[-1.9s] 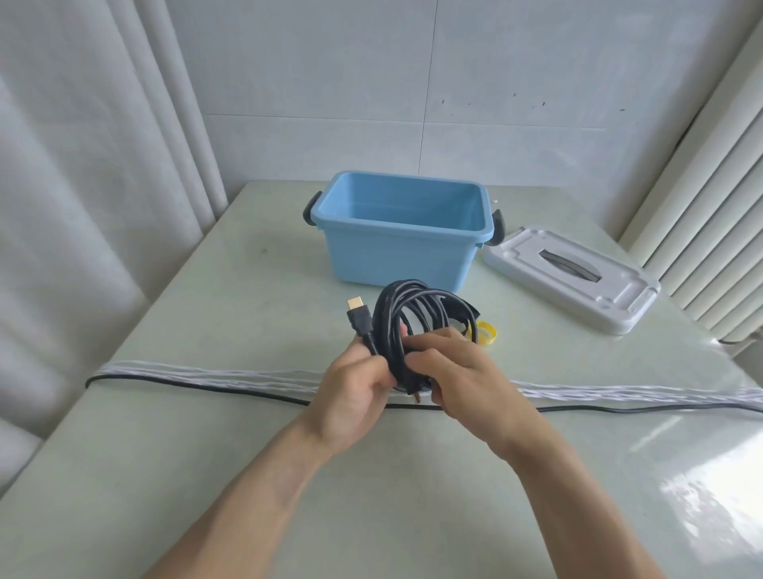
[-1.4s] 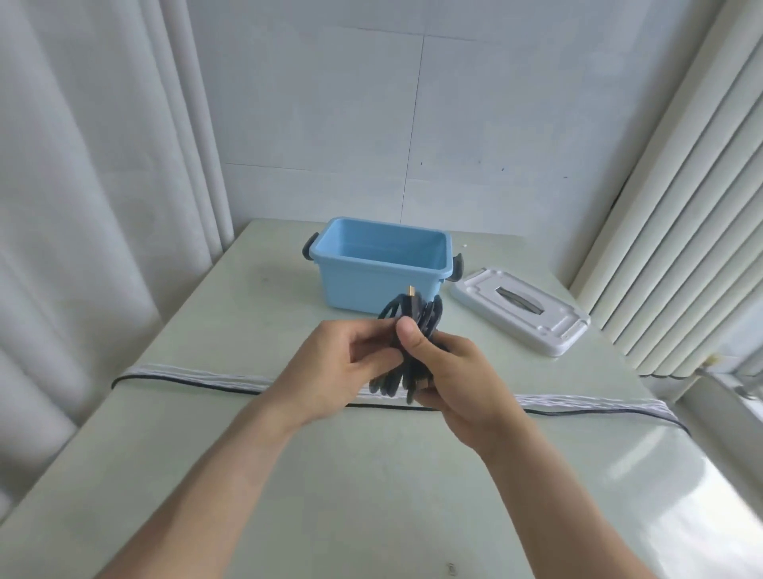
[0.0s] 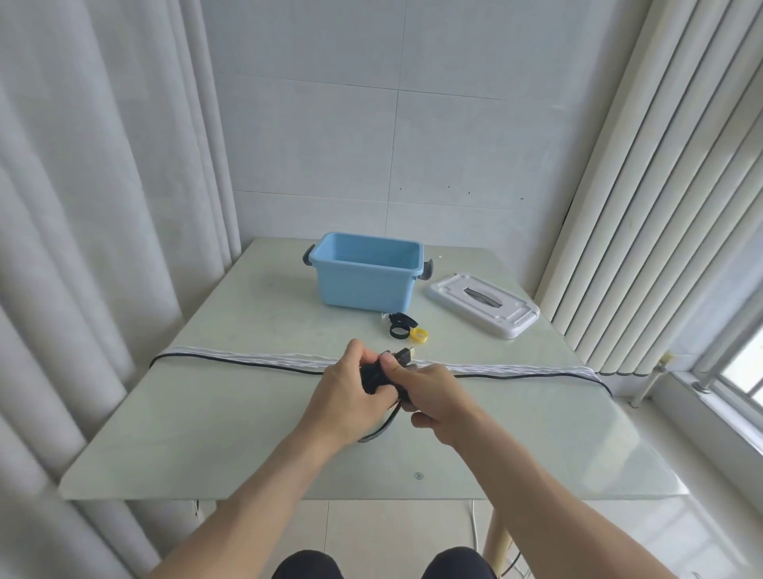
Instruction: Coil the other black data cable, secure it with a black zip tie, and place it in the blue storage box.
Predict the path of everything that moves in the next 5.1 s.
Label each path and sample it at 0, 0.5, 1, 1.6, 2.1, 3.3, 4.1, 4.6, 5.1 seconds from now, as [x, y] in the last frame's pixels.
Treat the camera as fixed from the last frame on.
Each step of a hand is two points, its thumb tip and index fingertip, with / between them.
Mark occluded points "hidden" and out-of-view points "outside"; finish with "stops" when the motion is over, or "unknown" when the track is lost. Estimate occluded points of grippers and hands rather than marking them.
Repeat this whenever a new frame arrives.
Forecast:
black HDMI cable with tie: [380, 378] [381, 385] [380, 381] [400, 385] [384, 395] [416, 432] [436, 461] [439, 465] [427, 445]
left hand: [390, 384]/[377, 369] [387, 398]/[381, 367] [388, 374]/[376, 364] [422, 391]/[404, 384] [391, 360]/[381, 374] [408, 430]/[403, 427] [430, 468]/[417, 445] [433, 466]/[421, 463] [453, 477]/[419, 508]
right hand: [380, 358]/[391, 384] [389, 349]/[408, 392] [398, 375]/[411, 403] [405, 350]/[423, 368] [403, 389]/[408, 380] [415, 460]/[418, 443] [431, 491]/[428, 480] [435, 498]/[431, 482] [444, 480]/[447, 468]

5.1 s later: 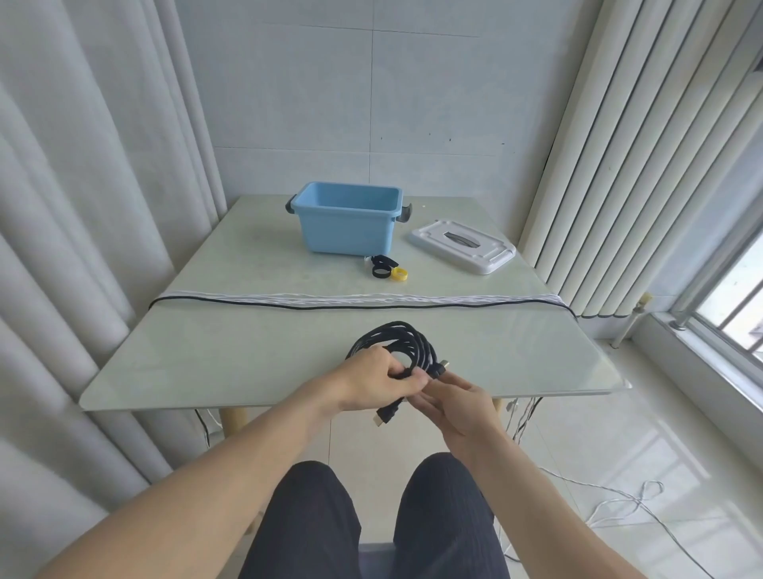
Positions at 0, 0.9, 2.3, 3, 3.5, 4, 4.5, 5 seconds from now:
black HDMI cable with tie: [399, 352] [398, 322] [400, 297] [414, 202] [373, 156] [337, 205] [329, 213] [343, 205]
left hand: [421, 375]/[392, 401] [405, 334]/[405, 350] [417, 309]/[403, 321] [331, 233]/[324, 236] [321, 209]/[310, 207] [320, 212]/[306, 217] [326, 210]/[310, 215] [324, 210]/[310, 208]
right hand: [413, 378]/[419, 373] [423, 332]/[429, 355] [410, 297]/[392, 325] [402, 204]/[409, 230] [362, 179]/[376, 178] [354, 216]/[352, 222] [328, 218]/[321, 216] [326, 179]/[340, 198]

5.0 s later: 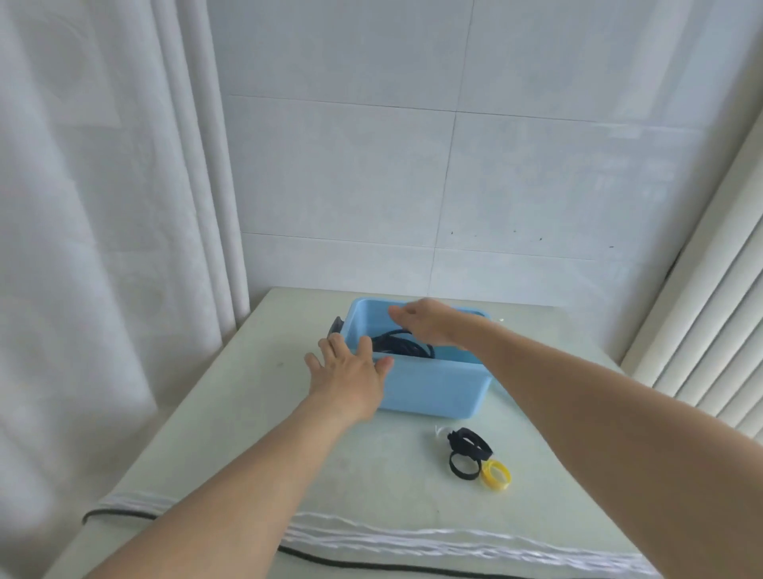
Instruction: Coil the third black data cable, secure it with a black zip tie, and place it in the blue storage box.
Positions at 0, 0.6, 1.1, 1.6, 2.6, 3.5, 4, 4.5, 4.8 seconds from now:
black USB cable: [370, 566] [428, 551] outside outside outside outside outside outside outside
left hand: [381, 355]/[358, 344] outside outside outside outside outside outside outside outside
right hand: [388, 309]/[405, 332] outside/[455, 572] outside outside outside outside outside outside outside

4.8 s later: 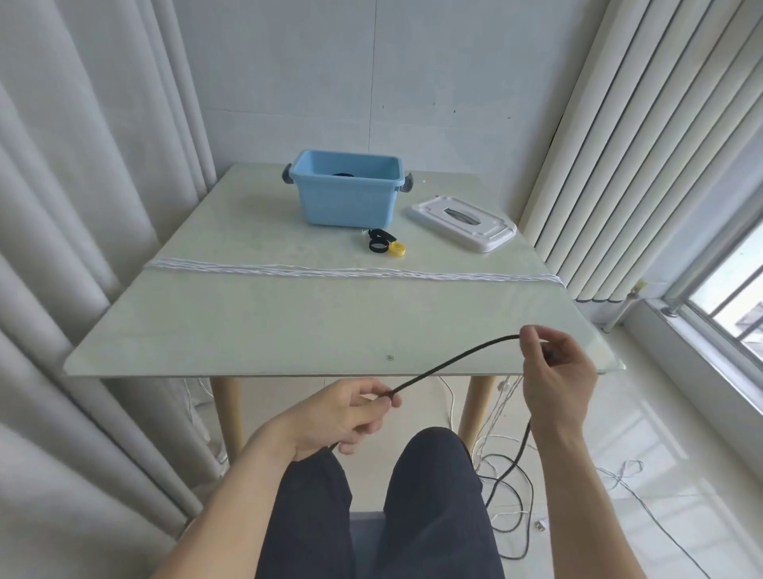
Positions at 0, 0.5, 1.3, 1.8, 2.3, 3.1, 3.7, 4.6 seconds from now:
black USB cable: [460, 356] [408, 378] [381, 363] [345, 375] [387, 384] [404, 375] [388, 361] [350, 335]
left hand: [392, 399]/[392, 415] [381, 377]/[373, 409] [285, 321]/[289, 331] [347, 330]/[357, 324] [395, 399]/[382, 427] [390, 344]/[418, 355] [362, 328]/[378, 340] [305, 319]/[294, 346]
right hand: [529, 326]/[529, 331] [433, 375]/[427, 365] [422, 410]/[425, 405] [388, 419]/[393, 447] [382, 441]/[404, 410] [426, 331]/[429, 375] [409, 327]/[394, 363] [418, 347]/[418, 379]

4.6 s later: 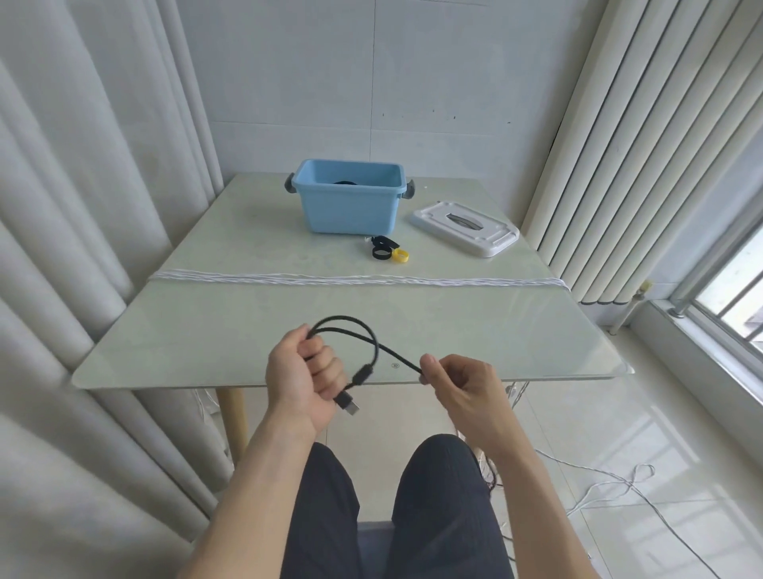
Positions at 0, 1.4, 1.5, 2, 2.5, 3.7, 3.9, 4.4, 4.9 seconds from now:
black USB cable: [355, 344] [393, 401] [400, 391] [385, 367] [316, 327] [404, 421] [410, 435] [403, 415] [372, 377]
left hand: [310, 329]/[300, 355] [380, 359]/[371, 386] [378, 353]/[391, 375] [351, 347]/[348, 365] [263, 323]/[287, 306] [411, 396]/[419, 428] [415, 390]/[404, 425] [388, 367]/[388, 402] [337, 348]/[338, 372]
right hand: [424, 354]/[424, 387] [421, 359]/[415, 400] [431, 345]/[420, 383] [411, 342]/[395, 362] [454, 409]/[475, 423] [434, 358]/[436, 406] [427, 361]/[413, 393] [420, 363]/[421, 387] [405, 366]/[388, 375]

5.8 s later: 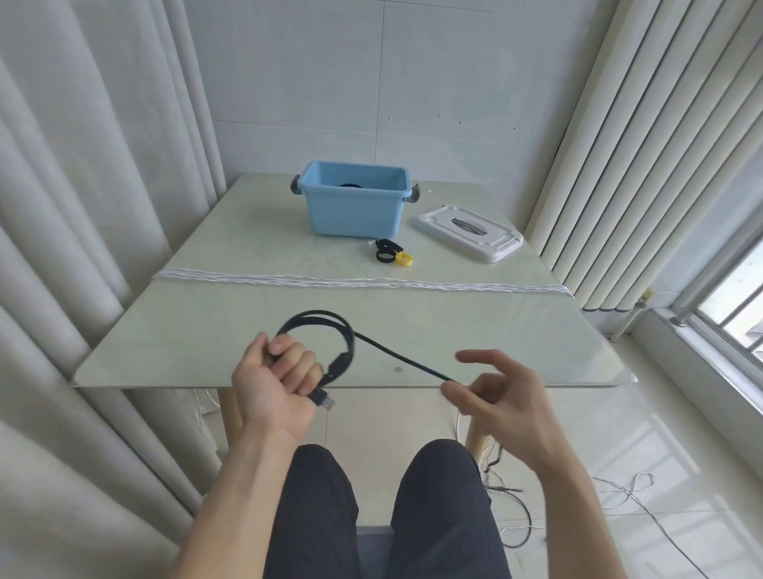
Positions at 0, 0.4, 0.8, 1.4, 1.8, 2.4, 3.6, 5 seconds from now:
black USB cable: [325, 344] [315, 338] [329, 344] [404, 443] [412, 433] [407, 417] [360, 393] [402, 424]
left hand: [269, 333]/[276, 354] [266, 336]/[275, 342] [302, 317]/[314, 329] [407, 389]/[391, 432] [403, 388]/[398, 420] [381, 379]/[409, 393] [348, 343]/[317, 373] [400, 374]/[386, 409]
right hand: [442, 387]/[454, 364] [461, 366]/[448, 383] [402, 420]/[397, 435] [417, 380]/[436, 416] [435, 368]/[404, 398] [432, 377]/[413, 384] [430, 344]/[433, 358] [442, 351]/[416, 368]

